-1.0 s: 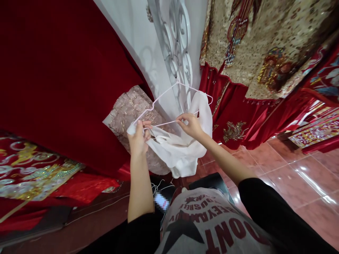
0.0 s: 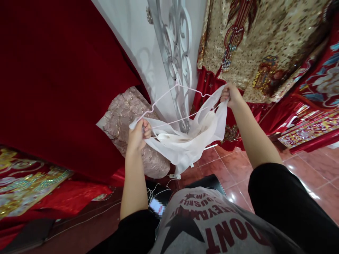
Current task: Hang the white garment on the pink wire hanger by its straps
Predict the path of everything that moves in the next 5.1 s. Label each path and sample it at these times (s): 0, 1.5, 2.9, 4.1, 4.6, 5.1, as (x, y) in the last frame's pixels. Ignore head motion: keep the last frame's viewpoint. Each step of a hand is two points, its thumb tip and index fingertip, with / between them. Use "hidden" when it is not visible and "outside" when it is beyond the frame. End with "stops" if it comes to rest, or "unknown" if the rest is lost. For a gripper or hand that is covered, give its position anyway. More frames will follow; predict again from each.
white sheer garment: (185, 143) (168, 148) (197, 137) (192, 140) (191, 138) (187, 143)
pink wire hanger: (177, 105) (184, 105) (186, 103) (184, 102) stops
left hand: (145, 114)/(145, 126) (125, 111)/(123, 115) (156, 111)/(156, 117) (159, 112)/(155, 120) (164, 114)/(161, 115) (156, 115)/(158, 111)
right hand: (220, 85)/(226, 91) (192, 115)/(196, 125) (228, 88)/(226, 89) (221, 89)/(216, 93) (206, 92)/(210, 89) (182, 121)/(181, 122)

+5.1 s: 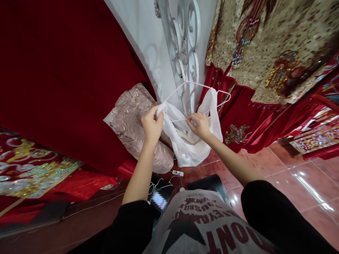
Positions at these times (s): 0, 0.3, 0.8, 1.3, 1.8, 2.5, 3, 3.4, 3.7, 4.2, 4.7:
white sheer garment: (191, 143) (187, 143) (189, 145) (197, 141) (197, 140) (193, 142) (189, 145) (193, 146) (194, 146) (180, 146) (188, 145)
left hand: (161, 113)/(163, 109) (144, 116)/(146, 115) (170, 137)/(163, 134) (169, 125)/(169, 130) (170, 126)/(168, 129) (170, 126)/(170, 126) (166, 129)/(165, 129) (170, 126)/(171, 126) (172, 117)/(169, 114) (141, 118)/(149, 119) (144, 117)/(153, 124)
right hand: (187, 119)/(186, 121) (187, 121)/(187, 123) (188, 121)/(185, 122) (212, 100)/(213, 94) (227, 80)/(232, 88) (205, 153)/(203, 150) (184, 117)/(185, 120) (184, 118)/(186, 122) (183, 119)/(185, 122) (179, 119)/(182, 123) (213, 102)/(213, 104)

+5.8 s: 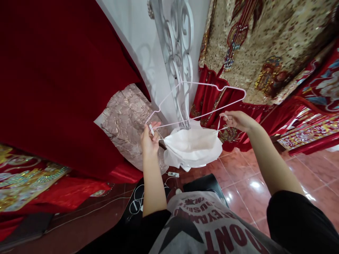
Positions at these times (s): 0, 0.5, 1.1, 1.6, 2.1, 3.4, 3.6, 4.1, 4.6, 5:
white sheer garment: (193, 146) (175, 157) (174, 148) (177, 144) (183, 144) (196, 140) (196, 140) (187, 146) (183, 145) (176, 144)
pink wire hanger: (191, 102) (176, 100) (186, 102) (187, 102) (184, 103) (185, 101) (185, 100) (183, 103) stops
left hand: (144, 121)/(154, 124) (142, 139)/(144, 132) (148, 131)/(140, 123) (154, 115)/(148, 111) (160, 111)/(161, 114) (163, 112)/(156, 119) (162, 111)/(160, 117) (156, 141)/(154, 139) (150, 147)/(151, 143) (137, 122)/(132, 117)
right hand: (221, 114)/(221, 117) (190, 123)/(184, 113) (191, 110)/(195, 118) (194, 112)/(197, 121) (191, 114)/(193, 122) (206, 85)/(211, 89) (208, 86)/(212, 85) (178, 122)/(178, 122) stops

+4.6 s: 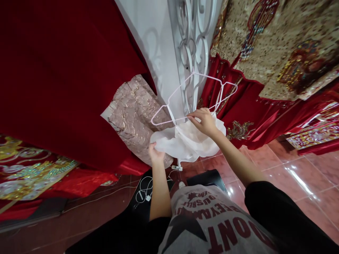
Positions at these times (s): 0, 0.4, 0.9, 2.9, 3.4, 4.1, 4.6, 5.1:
white sheer garment: (190, 141) (184, 140) (185, 140) (186, 144) (185, 140) (190, 139) (192, 138) (191, 132)
left hand: (157, 141)/(157, 137) (145, 116)/(139, 111) (160, 98)/(166, 98) (151, 133)/(162, 129) (148, 110)/(150, 109) (162, 94)/(164, 96) (174, 93)/(177, 94) (177, 92)/(179, 86)
right hand: (187, 116)/(186, 119) (186, 117)/(186, 119) (184, 116)/(182, 118) (185, 116)/(184, 119) (184, 118)/(184, 120) (182, 119)/(181, 121) (183, 119)/(180, 116) (217, 136)/(214, 138)

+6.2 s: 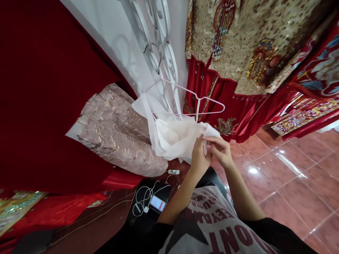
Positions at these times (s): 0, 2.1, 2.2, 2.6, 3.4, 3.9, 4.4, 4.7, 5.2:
white sheer garment: (176, 135) (176, 132) (174, 132) (176, 132) (180, 132) (178, 135) (178, 137) (181, 137) (167, 141)
left hand: (210, 148)/(211, 138) (204, 110)/(200, 90) (200, 113)/(197, 98) (153, 116)/(126, 106) (158, 124)/(151, 124) (157, 125)/(148, 124) (154, 127)/(149, 124) (161, 123)/(157, 125) (100, 114)/(95, 107)
right hand: (205, 146)/(203, 139) (205, 89)/(209, 93) (205, 85)/(205, 89) (198, 95)/(196, 94) (198, 96)/(198, 91) (189, 101)/(191, 81) (186, 89)/(183, 86) (187, 90)/(184, 86) (189, 90)/(185, 87)

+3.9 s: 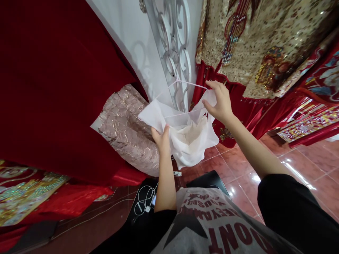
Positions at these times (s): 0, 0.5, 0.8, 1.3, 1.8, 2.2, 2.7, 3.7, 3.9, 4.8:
white sheer garment: (186, 134) (186, 136) (190, 136) (175, 139) (185, 141) (188, 139) (201, 143) (194, 149) (189, 148) (177, 140)
pink wire hanger: (180, 99) (178, 100) (178, 101) (177, 100) (163, 98) (163, 101) (185, 103) stops
left hand: (167, 124)/(158, 123) (164, 125)/(160, 123) (171, 122)/(167, 123) (118, 111)/(115, 104) (156, 115)/(157, 111) (160, 111)/(163, 118) (177, 116)/(178, 121) (183, 128)/(181, 126) (167, 135)/(166, 132) (140, 110)/(147, 106)
right hand: (199, 101)/(202, 83) (198, 90)/(195, 88) (198, 91)/(196, 88) (200, 91)/(196, 89) (195, 109)/(190, 104) (206, 108)/(200, 105) (218, 121)/(224, 127) (188, 117)/(189, 108) stops

